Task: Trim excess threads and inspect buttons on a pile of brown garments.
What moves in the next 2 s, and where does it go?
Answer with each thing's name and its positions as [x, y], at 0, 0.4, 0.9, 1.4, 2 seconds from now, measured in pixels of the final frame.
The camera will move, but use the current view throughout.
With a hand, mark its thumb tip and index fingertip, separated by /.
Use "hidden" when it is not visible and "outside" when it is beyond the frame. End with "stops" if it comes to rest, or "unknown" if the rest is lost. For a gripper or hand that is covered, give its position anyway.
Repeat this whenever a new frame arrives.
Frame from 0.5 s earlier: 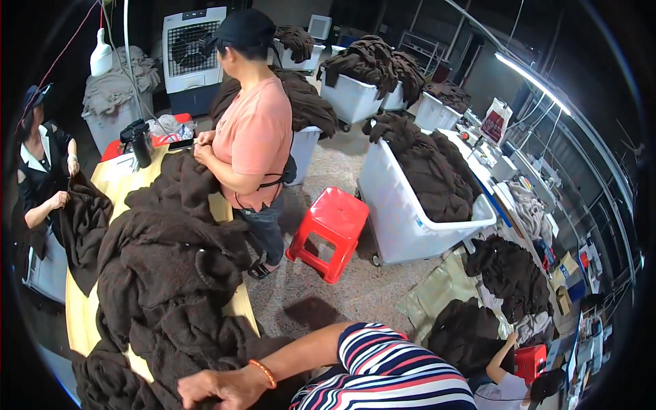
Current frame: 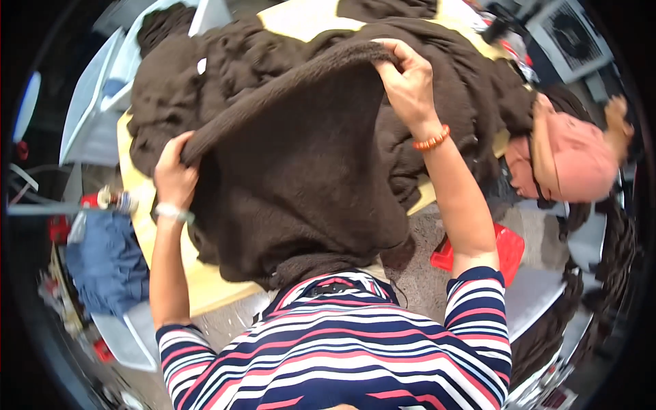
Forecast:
brown knit garment: [297, 169] [283, 196] [275, 202] [258, 218] [270, 217]
left hand: [195, 156]/[192, 136] [229, 263]/[216, 260] [302, 278]/[297, 268] [249, 307]/[251, 302] [292, 298]/[291, 288]
right hand: [377, 60]/[370, 48] [369, 176]/[370, 174] [336, 268]/[322, 253] [396, 254]/[402, 242] [310, 149]/[301, 136]

